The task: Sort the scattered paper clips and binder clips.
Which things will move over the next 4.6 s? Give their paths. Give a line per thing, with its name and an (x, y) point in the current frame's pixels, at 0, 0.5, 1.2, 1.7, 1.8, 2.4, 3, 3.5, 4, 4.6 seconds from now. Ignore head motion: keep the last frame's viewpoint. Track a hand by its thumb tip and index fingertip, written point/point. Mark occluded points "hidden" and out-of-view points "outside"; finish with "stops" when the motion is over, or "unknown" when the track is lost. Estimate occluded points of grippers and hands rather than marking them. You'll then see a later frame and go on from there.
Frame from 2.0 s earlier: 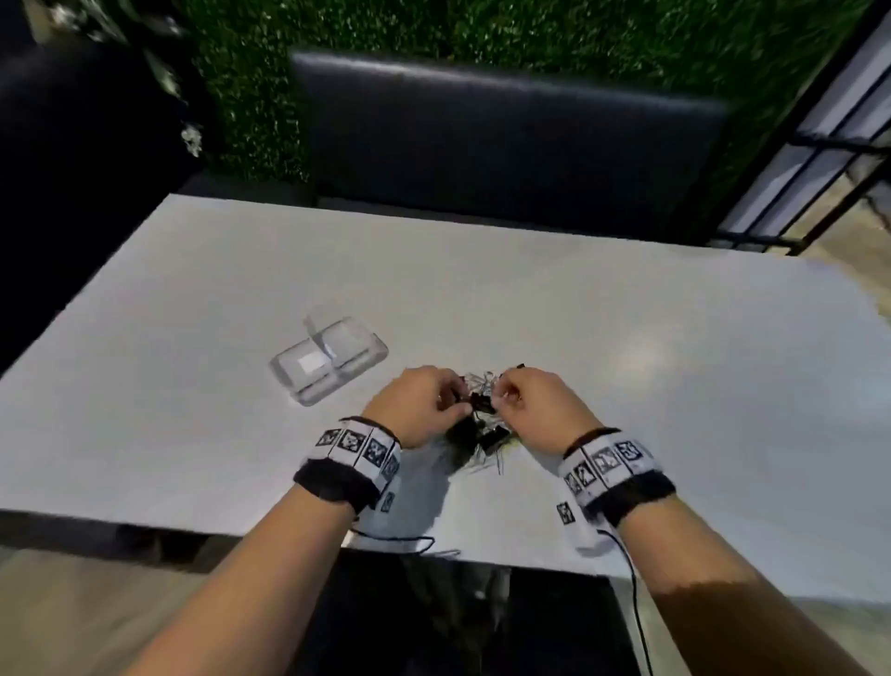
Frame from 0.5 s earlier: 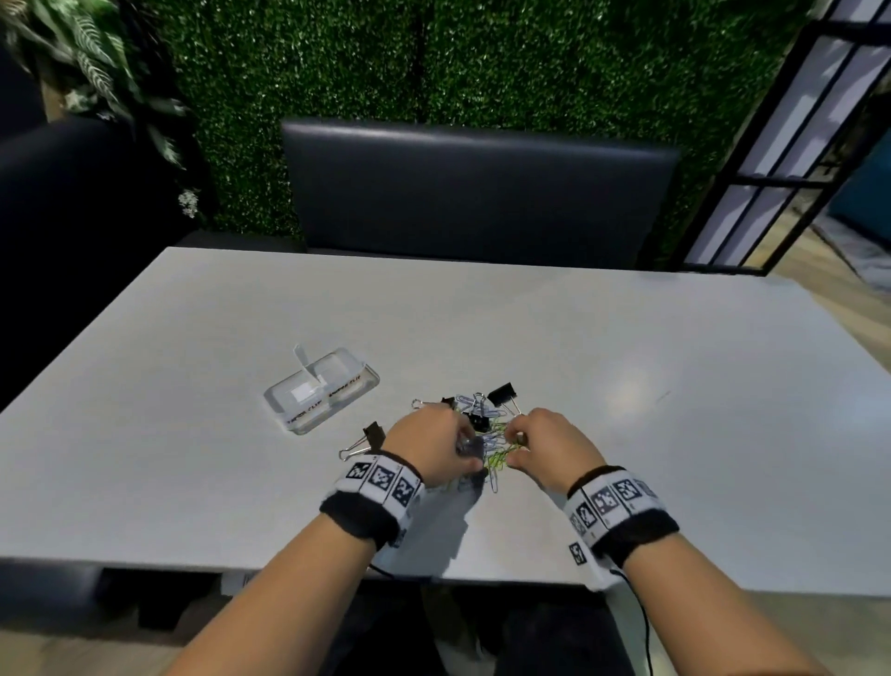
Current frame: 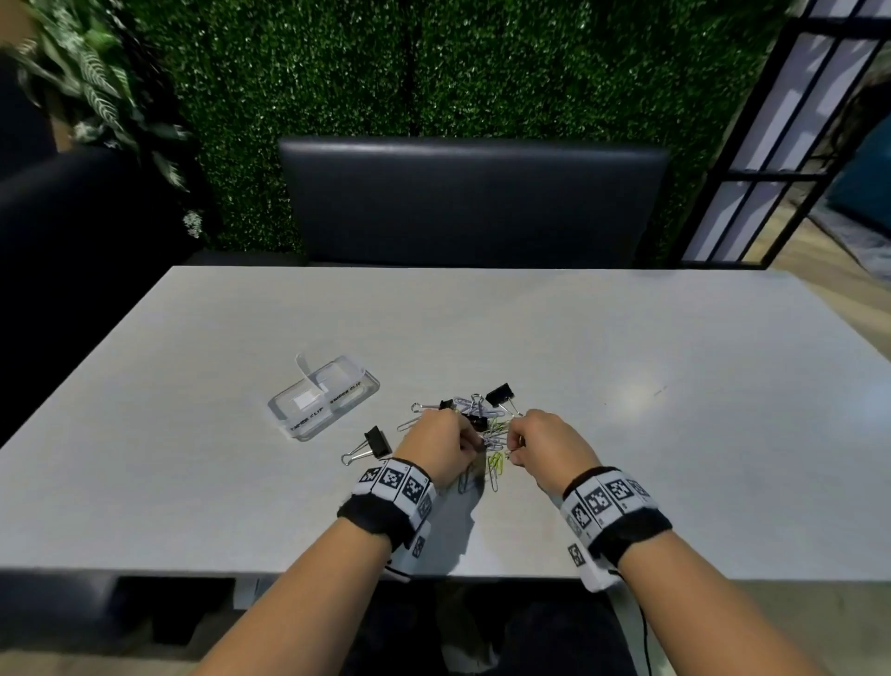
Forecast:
bunch of colored paper clips: (494, 443) (479, 422) (475, 445) (472, 461) (475, 456) (475, 454) (469, 458) (469, 458) (469, 458) (474, 443)
left hand: (466, 445)/(480, 449) (460, 415)/(461, 402) (269, 368)/(273, 368) (443, 452)/(437, 445) (462, 478)/(449, 457) (449, 450)/(456, 446) (432, 423)/(437, 414) (290, 371)/(285, 368) (405, 418)/(401, 406) (453, 459)/(463, 451)
right hand: (516, 452)/(515, 454) (500, 417)/(500, 419) (301, 378)/(300, 375) (482, 429)/(480, 423) (490, 467)/(495, 440) (491, 437)/(497, 443) (489, 416)/(493, 417) (317, 381)/(321, 384) (430, 400)/(433, 398) (477, 461)/(489, 452)

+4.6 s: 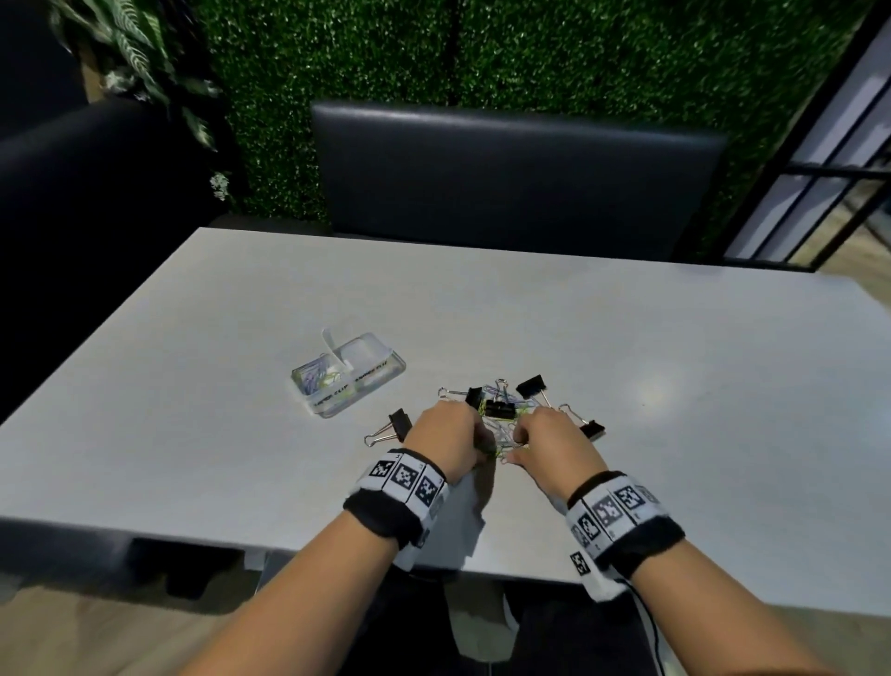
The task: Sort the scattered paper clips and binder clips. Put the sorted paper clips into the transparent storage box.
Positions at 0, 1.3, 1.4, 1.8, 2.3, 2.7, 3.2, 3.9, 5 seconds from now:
black binder clip: (473, 397) (473, 397) (473, 397) (472, 397) (471, 397) (471, 397) (473, 391) (465, 385) (454, 370)
black binder clip: (500, 407) (500, 407) (500, 406) (499, 403) (498, 399) (497, 396) (501, 404) (489, 353) (491, 365)
left hand: (480, 451)/(490, 443) (441, 391)/(441, 392) (406, 375)/(405, 376) (302, 346)/(304, 348) (372, 352)/(370, 334) (470, 412)/(475, 385) (481, 412)/(473, 381) (462, 399)/(463, 373) (493, 438)/(486, 417)
right hand: (505, 454)/(518, 446) (507, 400)/(505, 404) (474, 388)/(473, 391) (333, 355)/(331, 358) (426, 353)/(423, 355) (493, 412)/(488, 394) (499, 413)/(496, 397) (489, 360)/(496, 351) (526, 413)/(510, 415)

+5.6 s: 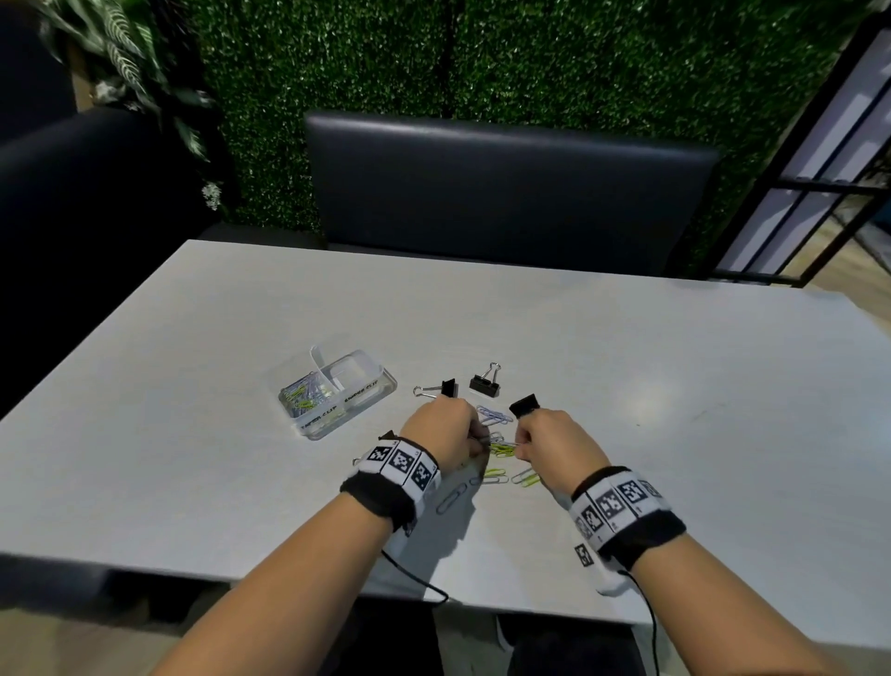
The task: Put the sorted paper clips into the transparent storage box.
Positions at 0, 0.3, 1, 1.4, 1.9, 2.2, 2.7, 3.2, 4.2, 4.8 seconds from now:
bunch of colored paper clips: (501, 449) (501, 445) hidden hidden (498, 461) (493, 469) (489, 456) (481, 460) (481, 460) (491, 453)
left hand: (473, 442)/(481, 435) (474, 432)/(475, 432) (292, 370)/(296, 373) (309, 372)/(296, 357) (452, 441)/(464, 436) (448, 502)/(448, 433) (447, 447)/(452, 444) (433, 407)/(430, 407) (435, 427)/(432, 409) (467, 467)/(469, 454)
right hand: (522, 449)/(521, 451) (527, 436)/(527, 445) (348, 375)/(355, 375) (362, 372)/(358, 381) (520, 442)/(474, 438) (530, 492)/(520, 440) (533, 459)/(529, 456) (479, 408)/(483, 405) (463, 414)/(465, 408) (509, 460)/(512, 456)

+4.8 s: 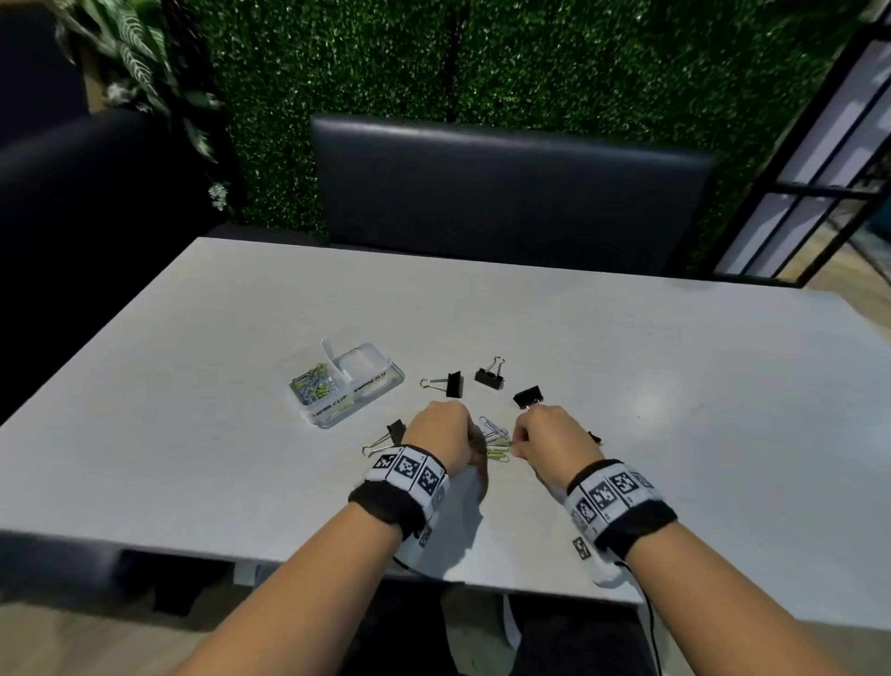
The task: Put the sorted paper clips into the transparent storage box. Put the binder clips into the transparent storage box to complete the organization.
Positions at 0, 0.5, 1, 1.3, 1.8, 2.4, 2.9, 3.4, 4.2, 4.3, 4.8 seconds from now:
bunch of colored paper clips: (496, 442) (502, 440) hidden hidden hidden (494, 451) (496, 444) (494, 436) (320, 358) (309, 364) (310, 374)
left hand: (473, 455)/(474, 442) (473, 439)/(473, 433) (337, 357)/(333, 362) (318, 360)/(310, 361) (378, 379)/(401, 374) (445, 488)/(451, 435) (477, 447)/(486, 438) (481, 433)/(478, 431) (304, 362)/(301, 366) (292, 368)/(289, 374) (333, 349)/(316, 346)
right hand: (513, 449)/(516, 445) (534, 431)/(533, 443) (410, 364)/(410, 368) (328, 361)/(332, 367) (423, 369)/(412, 375) (533, 486)/(515, 432) (499, 458)/(507, 452) (510, 439)/(511, 445) (339, 359)/(342, 361) (320, 364)/(324, 367) (386, 341)/(382, 350)

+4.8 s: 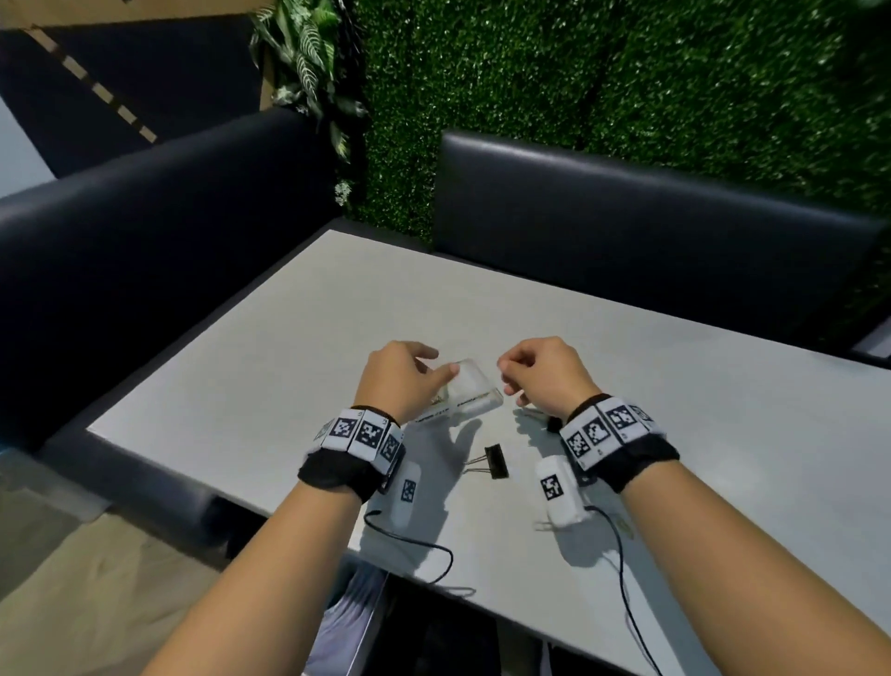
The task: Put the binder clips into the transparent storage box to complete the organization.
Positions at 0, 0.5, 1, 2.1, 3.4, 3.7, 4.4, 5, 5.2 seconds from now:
black binder clip: (494, 461) (494, 461) (494, 461) (494, 461) (494, 461) (488, 421) (474, 337) (465, 367) (462, 376)
black binder clip: (555, 420) (555, 420) (555, 420) (555, 420) (555, 420) (553, 424) (554, 392) (490, 377) (469, 372)
left hand: (459, 363)/(438, 355) (567, 527)/(544, 511) (554, 516)/(554, 518) (601, 504)/(587, 506) (462, 361)/(477, 380) (530, 473)/(494, 442) (486, 352)/(473, 350) (527, 376)/(527, 372) (607, 421)/(603, 401)
right hand: (508, 364)/(502, 372) (613, 528)/(634, 520) (632, 519)/(640, 522) (669, 492)/(657, 480) (524, 363)/(519, 369) (554, 414)/(561, 394) (552, 403)/(556, 385) (537, 393)/(542, 388) (650, 445)/(663, 444)

